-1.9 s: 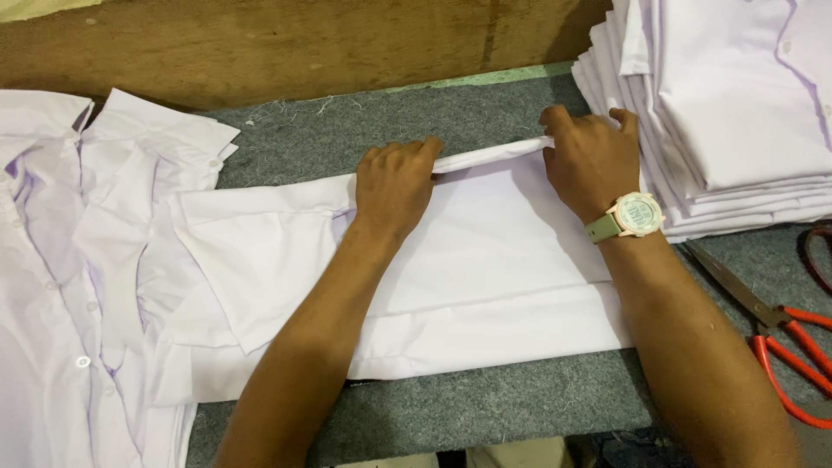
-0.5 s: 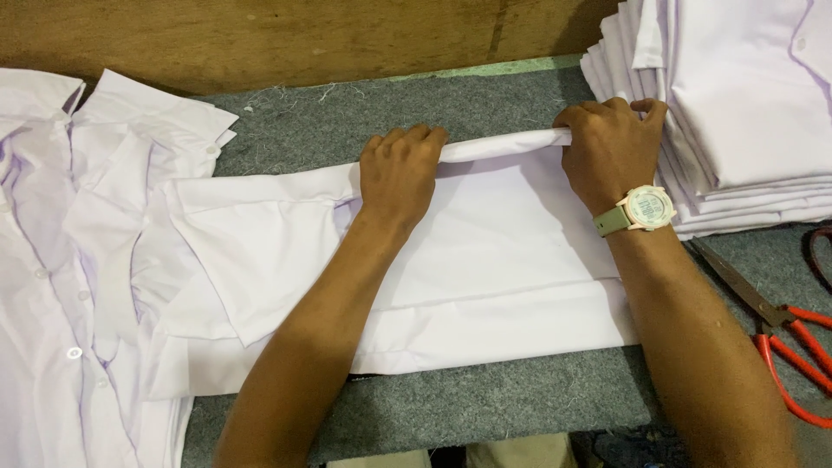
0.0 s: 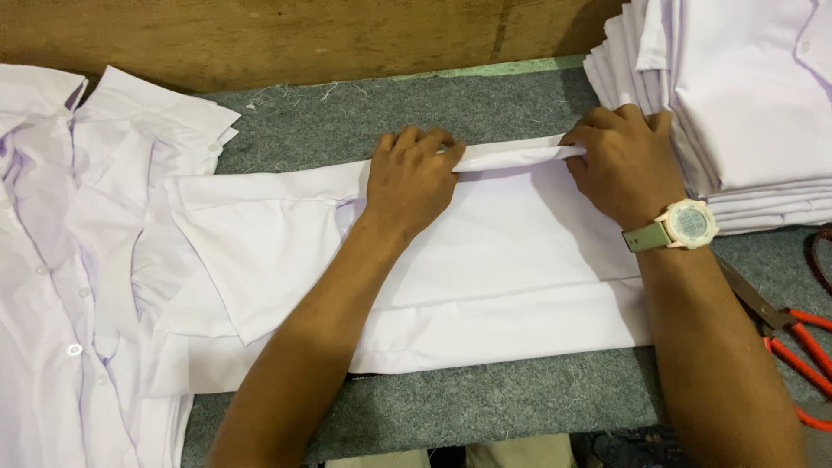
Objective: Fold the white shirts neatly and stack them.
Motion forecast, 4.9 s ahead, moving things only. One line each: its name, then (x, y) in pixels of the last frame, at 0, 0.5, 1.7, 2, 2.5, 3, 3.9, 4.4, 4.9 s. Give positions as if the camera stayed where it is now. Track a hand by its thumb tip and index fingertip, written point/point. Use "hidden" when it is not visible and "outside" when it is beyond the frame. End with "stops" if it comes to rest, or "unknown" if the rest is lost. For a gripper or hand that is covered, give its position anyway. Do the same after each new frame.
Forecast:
left hand: (429, 162)/(457, 151) (420, 153)/(450, 150) (229, 228)/(158, 204) (195, 216)/(170, 179) (201, 256)/(182, 224) (262, 323)/(296, 255) (172, 338)/(239, 258) (199, 322)/(238, 268) (249, 299)/(253, 277)
right hand: (574, 153)/(566, 145) (568, 153)/(576, 136) (619, 141)/(606, 135) (610, 149)/(609, 140) (587, 155)/(604, 165) (554, 181)/(554, 152) (458, 225)/(456, 193) (458, 226)/(459, 194) (460, 226)/(457, 181)

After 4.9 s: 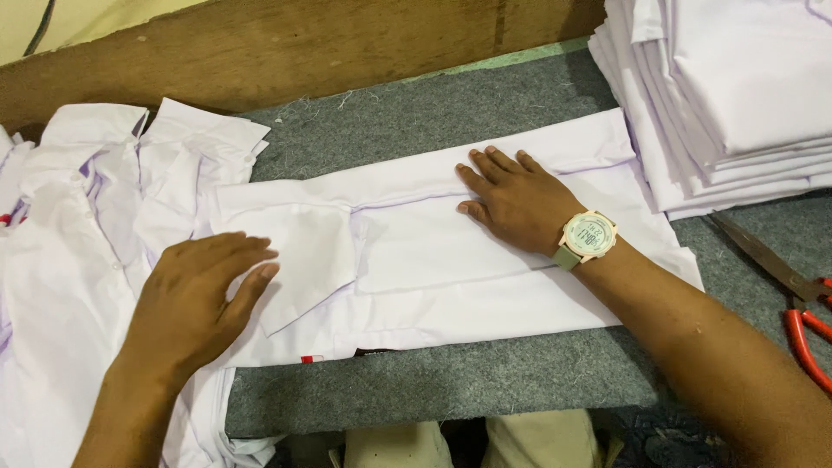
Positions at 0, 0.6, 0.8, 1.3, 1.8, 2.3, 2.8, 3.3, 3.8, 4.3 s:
left hand: (269, 274)/(274, 258) (316, 177)/(287, 166) (319, 181)/(279, 161) (307, 182)/(282, 160) (272, 184)/(229, 144) (371, 205)/(363, 174) (295, 192)/(277, 174) (298, 188)/(261, 154) (307, 196)/(295, 176) (360, 210)/(352, 181)
right hand: (463, 208)/(461, 166) (514, 170)/(535, 136) (542, 153)/(571, 124) (516, 162)/(530, 121) (539, 154)/(561, 118) (507, 182)/(511, 140) (511, 170)/(511, 119) (497, 204)/(492, 159) stops

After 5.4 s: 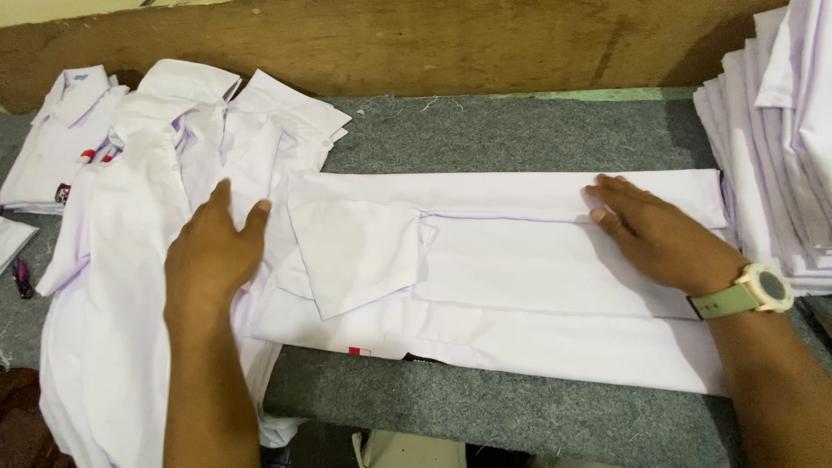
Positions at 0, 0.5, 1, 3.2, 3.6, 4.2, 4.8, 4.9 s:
white short-sleeved button shirt: (481, 270) (475, 269) (469, 241) hidden (443, 291) (442, 234) stops
left hand: (262, 205)/(222, 185) (257, 254)/(235, 244) (250, 152)/(236, 131) unknown
right hand: (596, 217)/(588, 187) (661, 189)/(659, 169) (679, 186)/(684, 184) unknown

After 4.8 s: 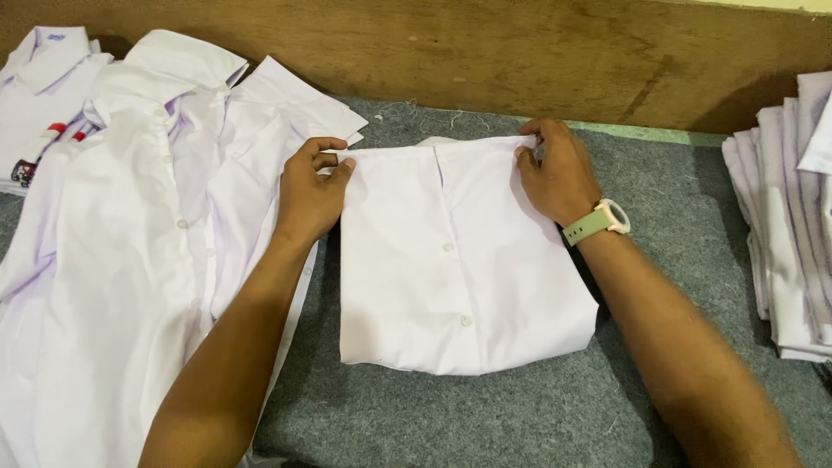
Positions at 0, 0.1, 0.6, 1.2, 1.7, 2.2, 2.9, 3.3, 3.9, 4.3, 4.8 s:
left hand: (344, 164)/(341, 148) (345, 163)/(340, 147) (405, 170)/(412, 150) (418, 147)/(426, 132) (325, 305)/(326, 286) (368, 391)/(365, 348) (375, 378)/(364, 363) (369, 367)/(354, 380) (394, 282)/(383, 244) (427, 169)/(424, 162) (434, 162)/(428, 158)
right hand: (526, 149)/(526, 130) (524, 146)/(525, 122) (453, 200)/(441, 173) (449, 201)/(445, 181) (509, 215)/(512, 197) (580, 345)/(582, 306) (585, 349)/(584, 324) (584, 353)/(583, 330) (480, 378)/(470, 320) (415, 439)/(391, 352) (413, 437)/(391, 348)

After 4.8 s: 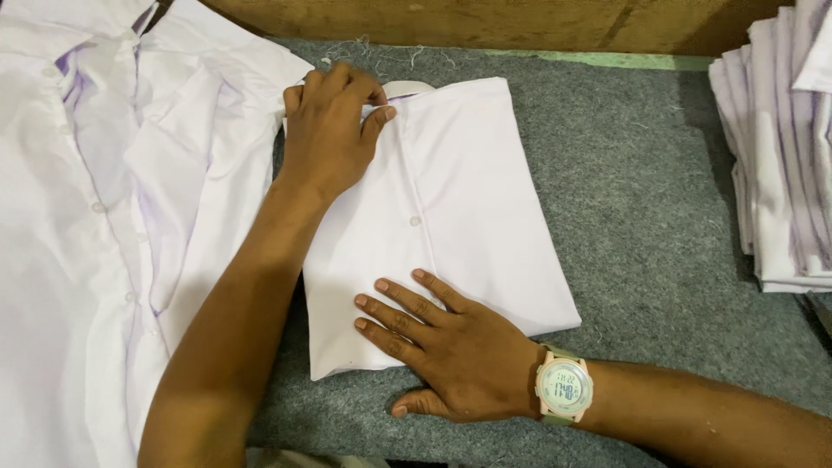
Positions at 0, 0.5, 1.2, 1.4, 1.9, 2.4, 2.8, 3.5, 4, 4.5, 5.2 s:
left hand: (389, 109)/(381, 105) (394, 118)/(380, 88) (455, 185)/(473, 148) (452, 179)/(459, 133) (478, 223)/(497, 179) (492, 218)/(499, 167) (518, 170)/(489, 119) (510, 131)/(515, 98) (502, 138)/(486, 89) (484, 155)/(479, 91) (383, 186)/(380, 131)
right hand: (387, 417)/(356, 325) (385, 418)/(356, 326) (388, 420)/(358, 327) (388, 421)/(359, 329) (377, 456)/(334, 393) (361, 451)/(319, 368) (362, 458)/(324, 375) (414, 368)/(398, 314) (472, 312)/(483, 229) (449, 346)/(429, 282) (323, 462)/(285, 385)

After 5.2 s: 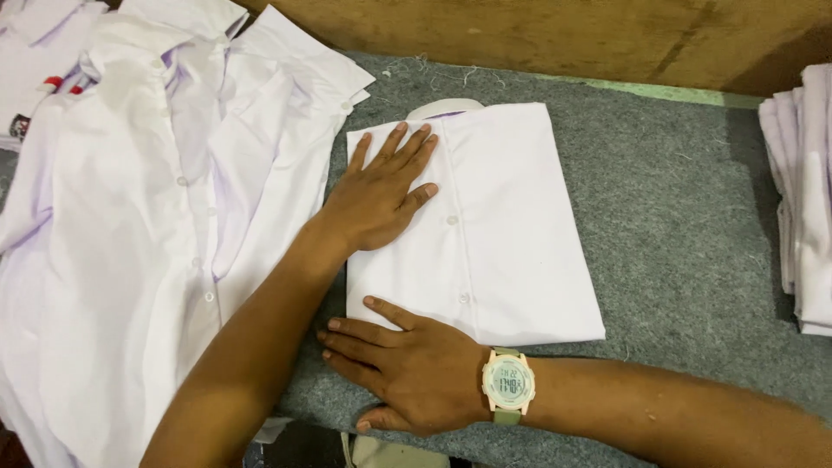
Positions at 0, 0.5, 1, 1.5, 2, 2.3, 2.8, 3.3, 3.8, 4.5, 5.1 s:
left hand: (432, 188)/(434, 139) (440, 187)/(441, 130) (466, 225)/(475, 162) (511, 219)/(504, 164) (523, 170)/(530, 140) (513, 163)/(527, 145) (509, 168)/(526, 148) (437, 104)/(446, 79) (429, 92)/(410, 73) (429, 93)/(422, 72) (425, 94)/(428, 105)
right hand: (354, 430)/(325, 357) (356, 434)/(324, 361) (365, 435)/(327, 379) (369, 445)/(326, 382) (369, 438)/(331, 378) (380, 393)/(354, 353) (411, 394)/(359, 342) (397, 405)/(350, 335) (390, 405)/(349, 338) (390, 408)/(349, 337) (440, 81)/(461, 105)

